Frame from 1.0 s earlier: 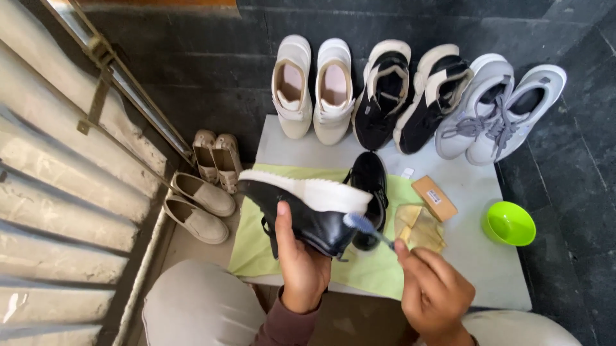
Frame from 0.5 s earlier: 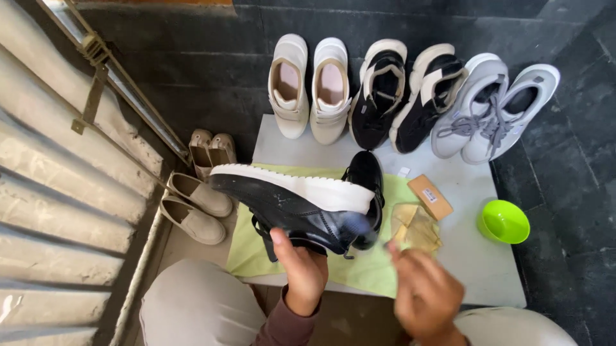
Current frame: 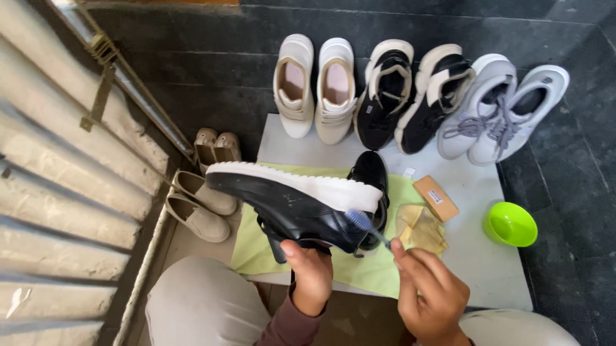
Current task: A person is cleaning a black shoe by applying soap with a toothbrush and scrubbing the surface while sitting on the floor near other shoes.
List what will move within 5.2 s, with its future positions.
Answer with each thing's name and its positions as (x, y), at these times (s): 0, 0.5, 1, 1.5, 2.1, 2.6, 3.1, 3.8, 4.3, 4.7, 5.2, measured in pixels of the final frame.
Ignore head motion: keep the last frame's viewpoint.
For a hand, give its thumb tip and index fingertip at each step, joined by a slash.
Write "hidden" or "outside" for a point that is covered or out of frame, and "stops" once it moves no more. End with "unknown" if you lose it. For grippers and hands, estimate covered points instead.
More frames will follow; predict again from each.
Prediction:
black sneaker with white sole: (296, 204) (297, 201) (298, 197) (297, 197) (309, 205) (299, 210) (310, 210) (327, 219) (332, 220) (337, 220) (345, 221)
blue toothbrush: (377, 235) (377, 236) (356, 246) (380, 225) (385, 237) (339, 256) (369, 235) (388, 222) (377, 247) (415, 217) (421, 205)
left hand: (285, 247)/(297, 197) (274, 234)/(307, 211) (260, 223)/(315, 233) (277, 226)/(314, 204) (252, 205)/(287, 181) (298, 217)/(297, 218) (308, 263)/(300, 273) (286, 307)/(290, 310) unknown
right hand: (403, 257)/(396, 245) (402, 256)/(391, 250) (391, 266)/(372, 255) (401, 247)/(394, 236) (404, 260)/(396, 248) (374, 271)/(363, 255) (390, 257)/(384, 243) (400, 249)/(396, 236) (404, 257)/(398, 252) (424, 242)/(425, 228) (426, 241)/(424, 216)

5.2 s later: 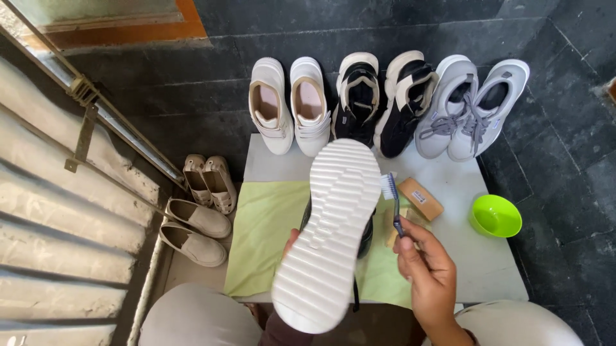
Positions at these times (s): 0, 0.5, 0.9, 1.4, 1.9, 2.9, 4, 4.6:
black sneaker with white sole: (329, 234) (356, 226) (349, 227) (348, 219) (334, 201) (331, 201) (339, 215) (341, 211)
blue toothbrush: (397, 210) (393, 216) (415, 229) (362, 259) (380, 242) (355, 249) (382, 225) (484, 186)
left hand: (310, 279)/(335, 270) (346, 252)/(354, 217) (269, 231)/(326, 212) (246, 248)/(324, 211) (301, 256)/(323, 223) (263, 294)/(324, 246) outside/(366, 234) (366, 334)/(347, 225)
right hand: (405, 245)/(401, 220) (383, 264)/(386, 219) (418, 227)/(416, 209) (411, 272)/(378, 263) (416, 265)/(399, 252) (388, 271)/(370, 258) (434, 259)/(401, 238) (494, 221)/(497, 195)

